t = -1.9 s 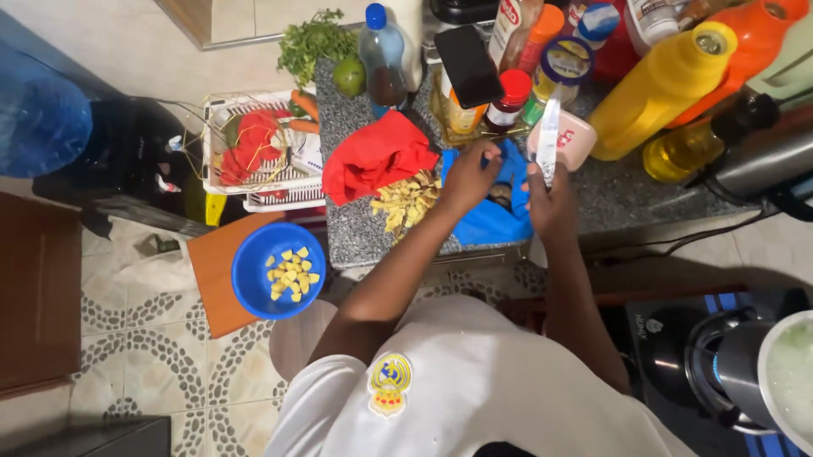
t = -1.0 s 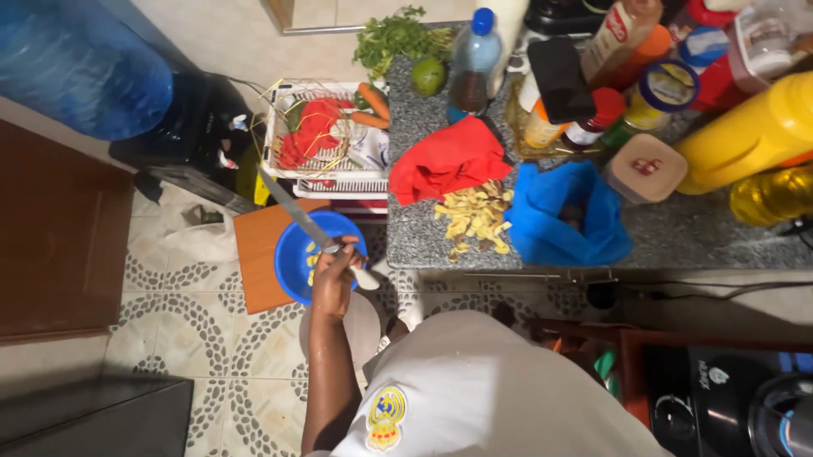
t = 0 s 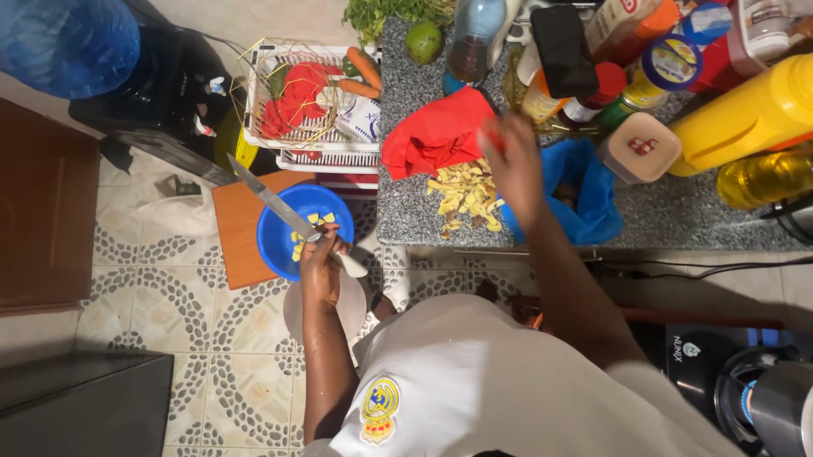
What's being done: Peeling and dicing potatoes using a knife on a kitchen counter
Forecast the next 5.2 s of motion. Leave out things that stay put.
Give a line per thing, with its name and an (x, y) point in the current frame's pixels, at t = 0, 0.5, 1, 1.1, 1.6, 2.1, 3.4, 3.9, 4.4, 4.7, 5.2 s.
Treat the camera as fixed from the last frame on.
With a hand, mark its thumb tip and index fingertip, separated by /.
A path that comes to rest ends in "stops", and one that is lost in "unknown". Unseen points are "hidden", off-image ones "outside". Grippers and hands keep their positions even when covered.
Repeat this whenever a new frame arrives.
kitchen knife with white handle: (300, 225) (274, 256) (255, 264) (254, 266) (246, 274) stops
left hand: (331, 232)/(337, 227) (308, 258)/(314, 253) (291, 263)/(295, 258) (287, 264)/(291, 261) (281, 271)/(284, 268) stops
right hand: (478, 139)/(490, 128) (454, 111)/(463, 115) (493, 94)/(514, 65) (529, 51)/(584, 20) (535, 54)/(607, 24) (535, 55)/(603, 15) (555, 44)/(579, 36) (582, 30)/(564, 49) (575, 44)/(572, 57) (600, 66)/(602, 39) (594, 47)/(586, 51)

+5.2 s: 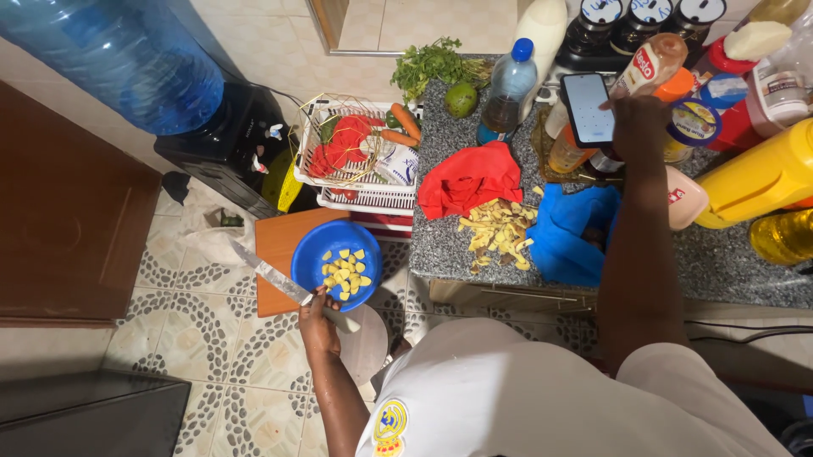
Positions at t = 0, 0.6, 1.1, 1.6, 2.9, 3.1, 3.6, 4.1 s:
right hand: (620, 105)/(612, 108) (608, 100)/(600, 115) (632, 116)/(630, 100) (620, 83)/(597, 113) (629, 90)/(616, 109) (627, 97)/(611, 107) (638, 104)/(610, 116) (618, 103)/(596, 114)

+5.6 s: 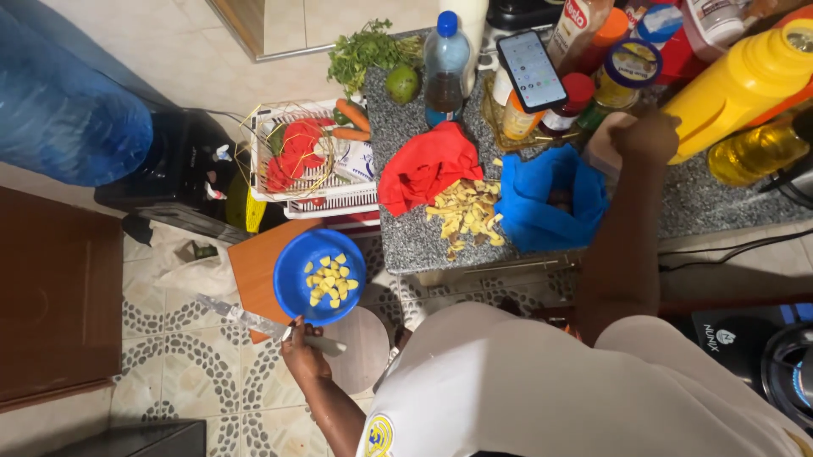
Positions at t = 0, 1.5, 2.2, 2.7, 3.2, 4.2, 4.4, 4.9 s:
kitchen knife with white handle: (271, 328) (269, 337) (265, 329) (276, 322) (444, 203) (556, 187) (558, 189) (561, 191)
black smartphone: (531, 71) (535, 66) (625, 145) stops
red cloth bag: (429, 166) (429, 166) (429, 166) (429, 166) (429, 166) (423, 165) (426, 154) (419, 149)
pink lidded container: (612, 143) (591, 159) stops
left hand: (300, 320)/(301, 318) (298, 327)/(302, 333) (293, 321)/(298, 321) (306, 315)/(307, 313) (457, 242)/(448, 220) (437, 198)/(425, 173) (427, 174)/(420, 163) (437, 198)/(434, 184)
right hand: (615, 129)/(643, 112) (512, 80)/(566, 27) (610, 169)/(656, 111) (648, 137)/(680, 122) (441, 215)/(430, 215) (542, 203)/(556, 194) (552, 204)/(564, 205) (548, 206)/(558, 197)

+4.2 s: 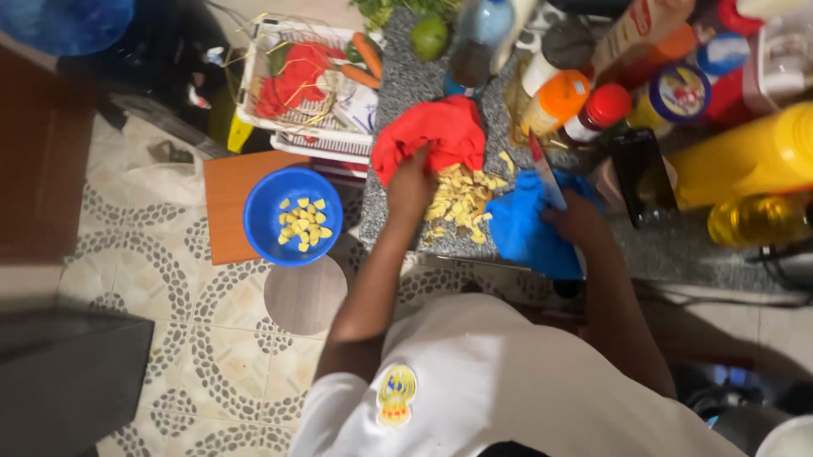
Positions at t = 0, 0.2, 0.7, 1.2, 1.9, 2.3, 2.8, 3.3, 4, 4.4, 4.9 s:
kitchen knife with white handle: (556, 198) (559, 201) (560, 204) (587, 173) (516, 205) (502, 191) (456, 193) (458, 187) (443, 192) (425, 196) (451, 191)
red cloth bag: (429, 136) (436, 123) (429, 116) stops
brown potato: hidden hidden hidden (554, 200) (488, 214) (457, 190) (435, 197) (434, 198) (424, 199) (411, 191) (427, 184)
left hand: (433, 175)/(429, 145) (431, 145)/(427, 131) (432, 177)/(434, 161) (507, 211)/(529, 205) (496, 193)/(499, 203) (449, 169)/(473, 172) (416, 161)/(443, 177) (418, 167)/(447, 183) (399, 171)/(430, 185) (394, 170)/(417, 184) (419, 155)/(431, 168)
right hand: (537, 211)/(554, 204) (547, 215)/(559, 219) (542, 215)/(555, 208) (556, 191)/(564, 175) (492, 211)/(505, 188) (503, 200)/(496, 217) (429, 204)/(450, 190) (434, 205)/(450, 184) (427, 199)/(433, 214) (418, 201)/(428, 209) (468, 176)/(450, 220)

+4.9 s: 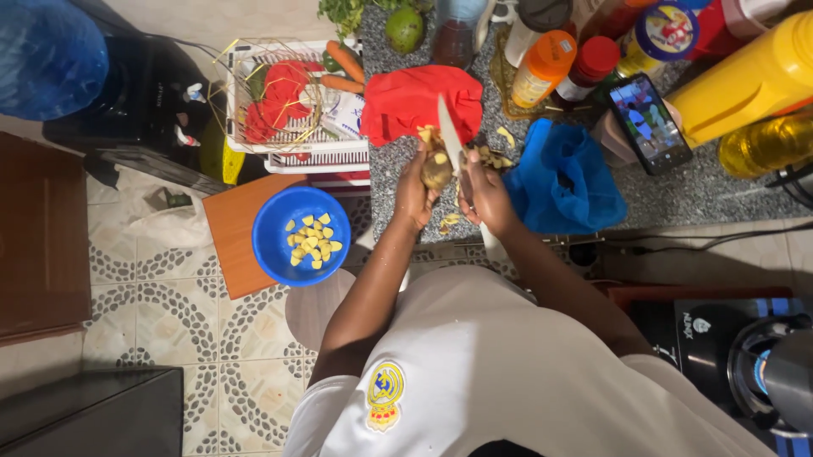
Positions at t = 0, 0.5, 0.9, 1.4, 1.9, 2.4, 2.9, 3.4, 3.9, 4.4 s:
kitchen knife with white handle: (461, 171) (460, 165) (454, 167) (438, 171) (437, 173) (437, 162) (462, 159) (460, 162) (453, 167) (444, 161)
left hand: (423, 141)/(435, 153) (437, 150)/(444, 153) (426, 148)/(437, 156) (417, 150)/(429, 157) (408, 141)/(424, 154) (410, 141)/(427, 143) (406, 137)/(444, 139) (424, 131)/(444, 147) (424, 138)/(439, 143) (415, 137)/(434, 139)
right hand: (475, 152)/(465, 201) (430, 191)/(451, 163) (434, 178)/(456, 188) (425, 174)/(438, 192) (423, 178)/(435, 204) (435, 168)/(451, 191) (477, 141)/(464, 189) (431, 187)/(446, 158) (436, 182)/(457, 181) (433, 174)/(450, 175)

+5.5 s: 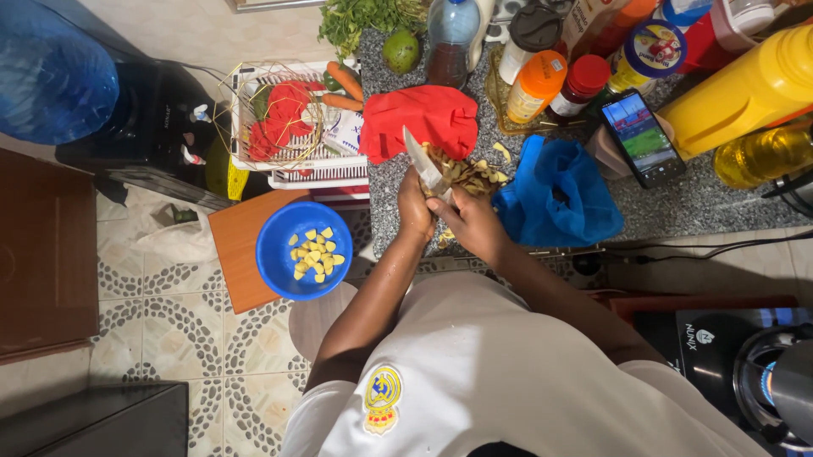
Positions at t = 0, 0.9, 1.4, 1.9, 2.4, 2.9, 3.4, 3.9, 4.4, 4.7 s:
kitchen knife with white handle: (437, 185) (455, 179) (447, 179) (451, 177) (457, 176) (459, 175) (450, 179) (442, 184) (454, 178) (460, 172)
left hand: (417, 163)/(433, 164) (416, 154)/(434, 161) (427, 170)/(437, 178) (416, 164)/(425, 166) (420, 166)/(434, 167) (427, 173)/(438, 164) (419, 174)/(431, 163) (416, 172)/(428, 159) (391, 166)/(429, 152) (419, 169)/(431, 159)
right hand: (429, 188)/(442, 202) (429, 187)/(446, 170) (426, 189)/(449, 183) (447, 172)/(456, 204) (432, 189)/(447, 171) (436, 186)/(448, 172) (439, 189)/(452, 188) (427, 189)/(445, 184) (469, 172)/(455, 209) (433, 186)/(454, 182)

